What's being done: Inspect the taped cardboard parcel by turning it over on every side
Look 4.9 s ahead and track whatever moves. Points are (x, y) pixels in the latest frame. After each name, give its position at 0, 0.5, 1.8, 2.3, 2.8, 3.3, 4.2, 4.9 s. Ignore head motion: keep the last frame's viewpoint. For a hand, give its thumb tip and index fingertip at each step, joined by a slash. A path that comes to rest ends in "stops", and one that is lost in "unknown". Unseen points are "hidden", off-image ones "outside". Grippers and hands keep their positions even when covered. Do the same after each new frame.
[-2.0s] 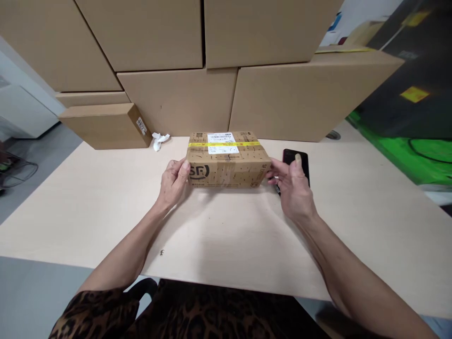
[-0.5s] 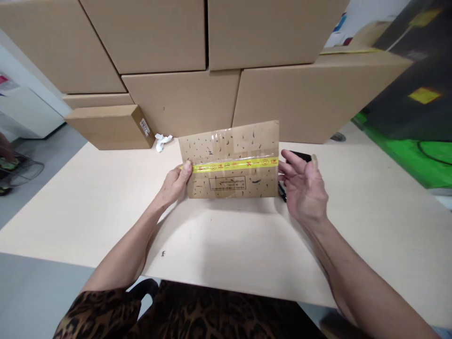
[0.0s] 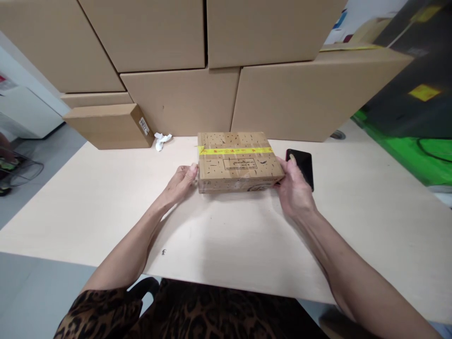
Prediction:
SF cardboard parcel with yellow tape: (237, 162) (236, 153) (236, 164) (235, 167) (235, 166) (235, 166) (235, 166) (233, 163)
black marker pen: (282, 190) (282, 190) (282, 190) (282, 190) (278, 183) (320, 144) (356, 242) (278, 216)
left hand: (195, 164)/(201, 177) (186, 168)/(200, 163) (213, 202)/(184, 146) (209, 195)/(190, 144) (209, 192)/(189, 144) (209, 191)/(189, 144) (207, 192)/(190, 144) (205, 189)/(189, 144)
right hand: (292, 154)/(266, 157) (316, 150)/(287, 148) (277, 164)/(268, 151) (306, 147)/(288, 150) (275, 183)/(274, 184) (300, 154)/(311, 143) (296, 209)/(305, 216) (285, 215)/(267, 215)

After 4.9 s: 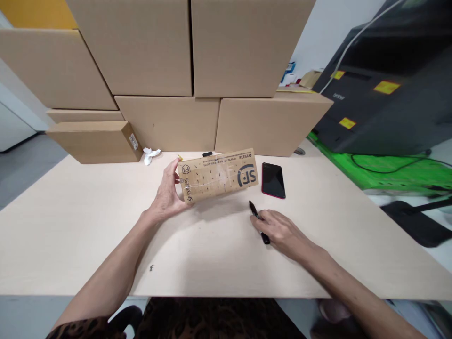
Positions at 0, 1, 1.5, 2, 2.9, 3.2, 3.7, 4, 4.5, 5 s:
smartphone with red edges: (273, 180) (267, 173) (274, 175) (257, 203) (238, 209) (231, 208) (236, 202) (239, 202) (275, 184) (273, 179)
right hand: (265, 221)/(250, 223) (257, 177)/(279, 167) (275, 168)/(282, 178) (269, 201)/(276, 185) (246, 212)/(255, 189) (243, 210)/(251, 187) (245, 204)/(253, 184) (247, 201)/(256, 182) (276, 180)/(284, 180) unknown

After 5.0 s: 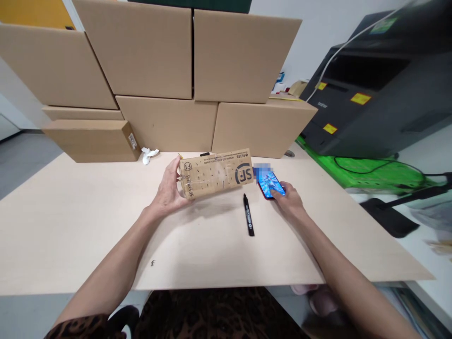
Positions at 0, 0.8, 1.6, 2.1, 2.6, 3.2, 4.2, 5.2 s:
SF cardboard parcel with yellow tape: (216, 173) (209, 170) (218, 155) (221, 168) (218, 166) (220, 174) (207, 170) (220, 164)
left hand: (193, 197)/(180, 156) (184, 179)/(182, 162) (182, 179)/(186, 162) (190, 183)/(180, 159) (196, 191)/(186, 164) (191, 187)/(174, 158) (186, 192)/(171, 155) (204, 196)/(193, 168)

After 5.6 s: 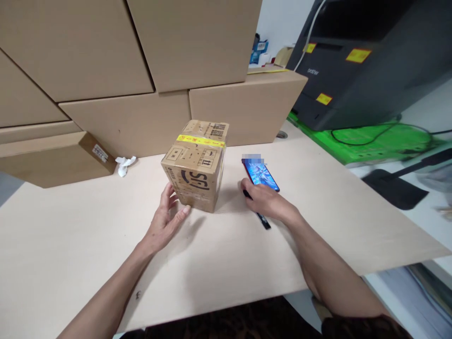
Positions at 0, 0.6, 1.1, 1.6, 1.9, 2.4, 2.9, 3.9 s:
SF cardboard parcel with yellow tape: (197, 166) (208, 167) (195, 170) (204, 196) (189, 176) (205, 170) (200, 171) (198, 177)
black marker pen: (258, 211) (229, 199) (222, 171) stops
left hand: (188, 208)/(174, 178) (198, 222)/(185, 181) (186, 211)/(170, 179) (173, 264)/(150, 185) (188, 225)/(174, 175) (199, 223)/(185, 182) (194, 212)/(189, 186) (182, 224)/(174, 183)
right hand: (249, 195)/(241, 189) (220, 201)/(212, 184) (229, 197)/(218, 176) (250, 225)/(228, 178) (223, 206)/(215, 175) (224, 189)/(211, 178) (214, 185)/(207, 170) (236, 187)/(229, 166)

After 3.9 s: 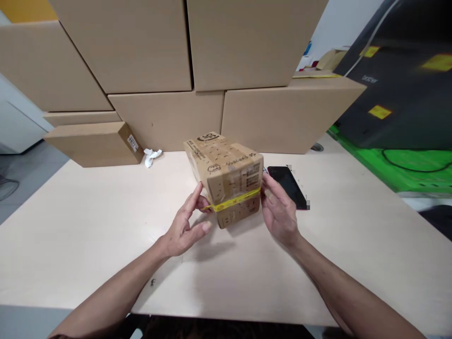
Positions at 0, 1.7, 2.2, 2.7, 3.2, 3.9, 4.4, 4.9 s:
SF cardboard parcel with yellow tape: (226, 179) (221, 184) (220, 180) (225, 170) (231, 172) (224, 199) (228, 193) (231, 179)
right hand: (265, 195)/(260, 172) (270, 177)/(269, 163) (264, 174)/(253, 174) (298, 184)/(287, 163) (281, 178)/(274, 160) (287, 180)/(263, 187) (271, 179)/(264, 163) (293, 169)/(284, 161)

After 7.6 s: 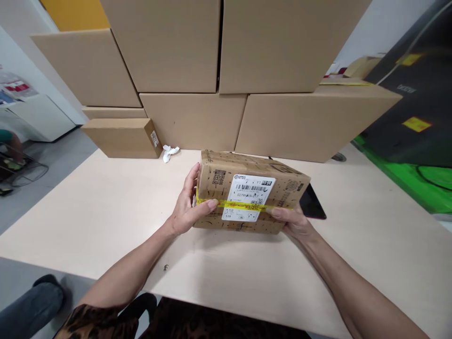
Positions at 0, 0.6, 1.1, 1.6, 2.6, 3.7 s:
SF cardboard parcel with yellow tape: (247, 192) (243, 195) (249, 188) (237, 201) (237, 174) (247, 171)
left hand: (215, 202)/(199, 162) (209, 205)/(191, 156) (214, 203)/(210, 173) (227, 235)/(236, 201) (193, 168)/(213, 172) (204, 186)/(207, 167)
right hand: (269, 208)/(262, 177) (266, 218)/(259, 182) (258, 222)/(301, 167) (256, 230)/(274, 181) (276, 207)/(278, 166) (303, 183)/(292, 164)

